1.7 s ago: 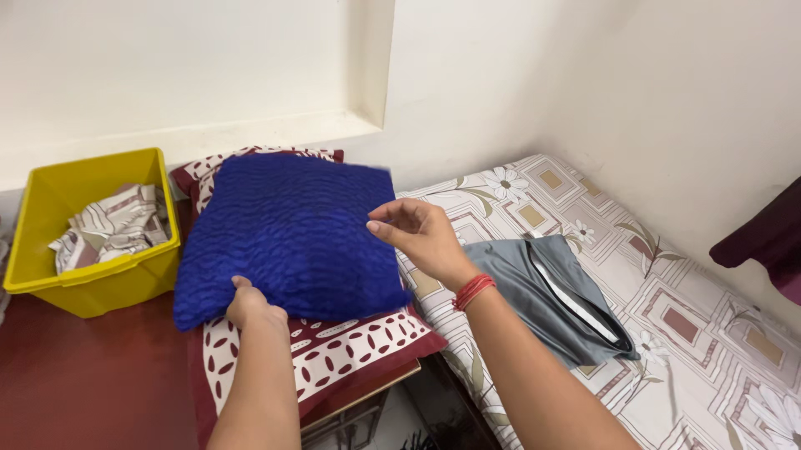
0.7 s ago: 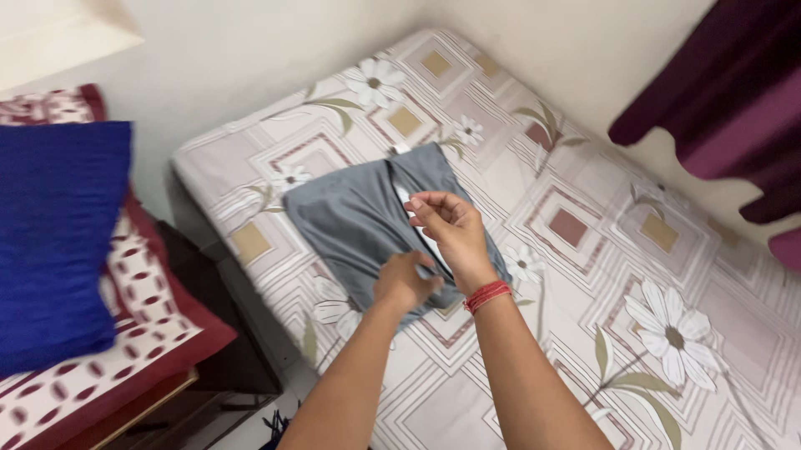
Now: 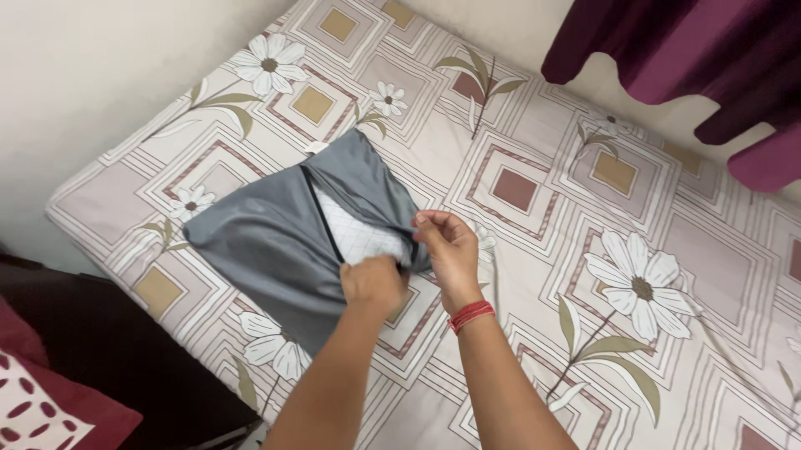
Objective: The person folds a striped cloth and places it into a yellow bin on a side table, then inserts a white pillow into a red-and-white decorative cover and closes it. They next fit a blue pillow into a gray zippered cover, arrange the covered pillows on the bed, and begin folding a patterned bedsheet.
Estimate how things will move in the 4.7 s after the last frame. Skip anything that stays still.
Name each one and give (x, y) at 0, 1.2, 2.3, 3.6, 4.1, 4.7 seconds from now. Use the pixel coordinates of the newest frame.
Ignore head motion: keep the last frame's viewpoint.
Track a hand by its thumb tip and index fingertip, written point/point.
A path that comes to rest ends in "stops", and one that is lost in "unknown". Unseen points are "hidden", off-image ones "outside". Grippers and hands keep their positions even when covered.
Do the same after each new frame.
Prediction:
teal and gray cushion cover: (307, 238) outside hidden outside outside outside
left hand: (404, 274)/(392, 277) outside unknown

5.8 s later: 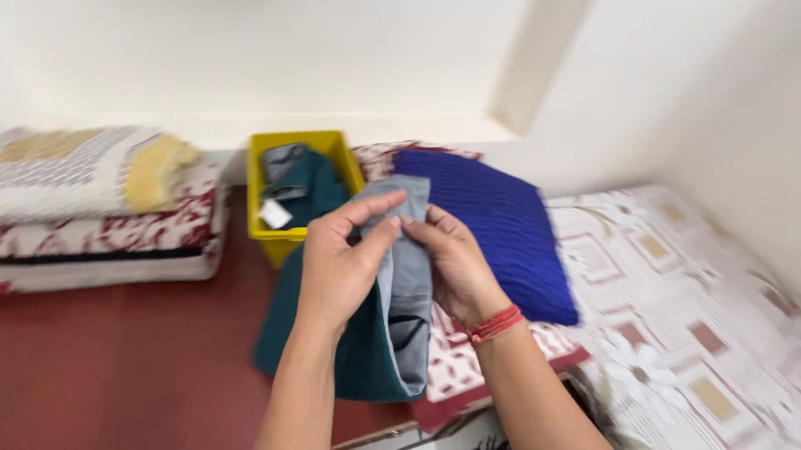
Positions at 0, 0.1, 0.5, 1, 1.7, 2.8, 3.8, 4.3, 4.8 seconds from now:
blue textured pillow: (501, 231) (501, 231) (501, 231) (501, 231) (501, 231) (501, 231) (455, 258) (550, 235) (662, 288)
teal and gray zippered cushion cover: (369, 312) (458, 306) (697, 403) (773, 432) (789, 342) (739, 355) stops
left hand: (399, 220)/(406, 193) (467, 227)/(476, 183) (743, 273)/(755, 220) (783, 287)/(780, 274) (769, 245)/(773, 225) (561, 215)/(550, 205) (412, 184)/(407, 203) (561, 182)/(543, 159) (727, 316)/(713, 252)
right hand: (411, 214)/(396, 204) (494, 223)/(477, 205) outside outside (739, 338)/(763, 318) (617, 244)/(603, 242) (530, 224)/(523, 246) (619, 194)/(609, 201) (758, 264)/(724, 279)

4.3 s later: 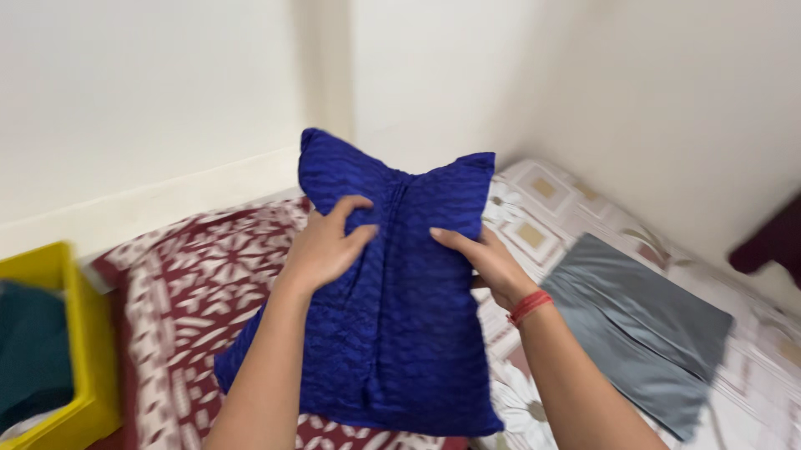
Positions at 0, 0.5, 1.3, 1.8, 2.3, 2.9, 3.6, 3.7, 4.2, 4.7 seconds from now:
blue textured pillow: (388, 294) (576, 310) (588, 356) (580, 356) (600, 366) (625, 359) (608, 374) (622, 372) (580, 338) (584, 363)
teal and gray zippered cushion cover: (638, 328) (638, 328) (615, 352) (603, 352) (633, 309) (663, 298) (626, 313) (627, 312) (639, 314) (649, 305)
left hand: (375, 232)/(357, 201) (593, 325)/(564, 254) (596, 349)/(586, 314) (577, 350)/(574, 315) (597, 355)/(588, 332) (643, 320)/(598, 288) (618, 359)/(576, 310) (641, 411)/(609, 335) (622, 390)/(622, 341) (543, 330)/(508, 316)
right hand: (439, 233)/(443, 231) (604, 265)/(580, 283) (628, 387)/(622, 379) (631, 367)/(633, 364) (669, 337)/(670, 340) (680, 319)/(677, 315) (643, 366)/(651, 364) (645, 369)/(651, 366) (660, 370)/(663, 364) (645, 355)/(651, 346)

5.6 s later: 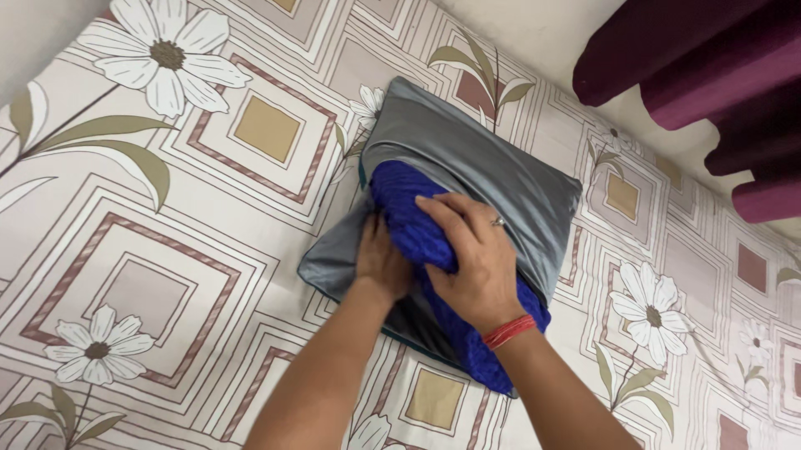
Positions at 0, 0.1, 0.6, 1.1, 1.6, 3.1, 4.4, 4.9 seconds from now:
blue textured pillow: (425, 244) (424, 244) (474, 279) (427, 297) (432, 271) (399, 281) (475, 297) (465, 291)
teal and gray zippered cushion cover: (469, 181) (467, 182) (461, 195) (454, 198) (452, 215) (456, 256) (471, 260) (455, 253)
left hand: (414, 244)/(410, 212) (412, 243)/(417, 214) (341, 292)/(361, 279) (359, 311)/(360, 296) (471, 412)/(458, 377) (337, 281)/(326, 268) (350, 270)/(351, 269) (417, 258)/(413, 256)
right hand: (436, 260)/(423, 199) (434, 270)/(413, 212) (384, 262)/(369, 246) (442, 290)/(454, 270) (511, 319)/(524, 307) (430, 296)/(429, 281) (373, 301)/(384, 297) (545, 337)/(553, 333)

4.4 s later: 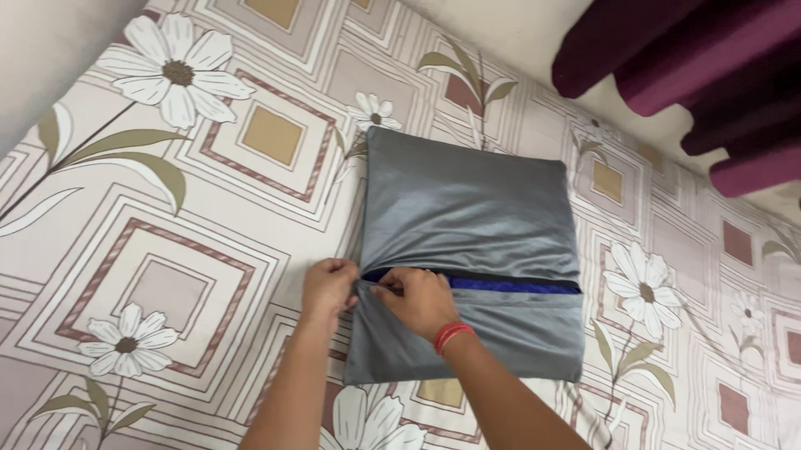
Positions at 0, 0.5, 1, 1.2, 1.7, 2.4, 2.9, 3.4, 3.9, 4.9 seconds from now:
blue textured pillow: (476, 285) (465, 278) (413, 276) (412, 277) (415, 277) (403, 272) (393, 268) (343, 260) hidden hidden
teal and gray zippered cushion cover: (469, 250) (454, 243) (424, 244) (424, 243) (427, 244) (455, 250) (445, 239) (445, 249) (454, 244) (456, 246)
left hand: (355, 268)/(356, 267) (418, 250)/(414, 248) (507, 293)/(510, 286) (508, 295)/(511, 279) (505, 286)/(505, 283) (441, 275)/(446, 273) (452, 269)/(449, 258) (396, 265)/(383, 251) (347, 271)/(344, 260) (343, 273)/(333, 257)
right hand: (378, 293)/(389, 289) (544, 318)/(552, 314) (515, 303)/(512, 286) (490, 299)/(489, 277) (490, 301)/(493, 278) (513, 295)/(513, 285) (472, 294)/(473, 275) (490, 290)/(487, 287) (463, 301)/(451, 275) (452, 297)/(447, 281)

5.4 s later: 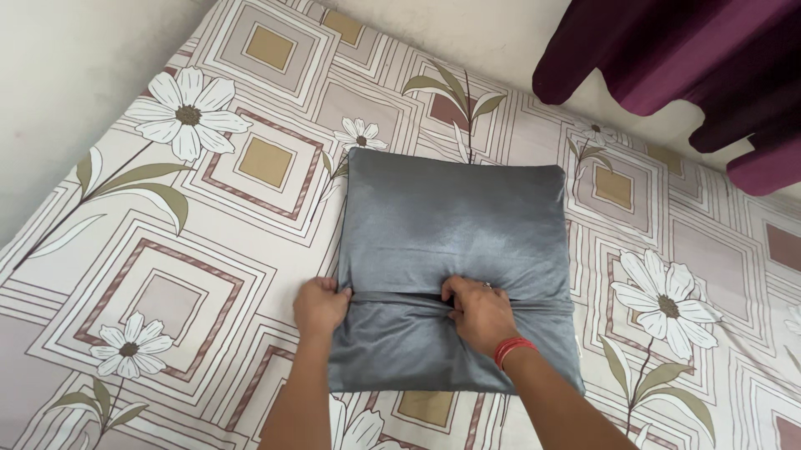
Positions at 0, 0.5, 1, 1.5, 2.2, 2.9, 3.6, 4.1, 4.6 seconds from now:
teal and gray zippered cushion cover: (457, 262) (453, 259) (449, 263) (453, 263) (461, 334) hidden hidden hidden hidden
left hand: (349, 292)/(334, 290) (357, 302)/(355, 288) (363, 299)/(362, 286) (376, 279)/(353, 279) (402, 154)/(409, 172) unknown
right hand: (454, 315)/(448, 298) (444, 304)/(451, 294) (458, 302)/(463, 294) (453, 284)/(461, 276) (426, 395)/(471, 210) unknown

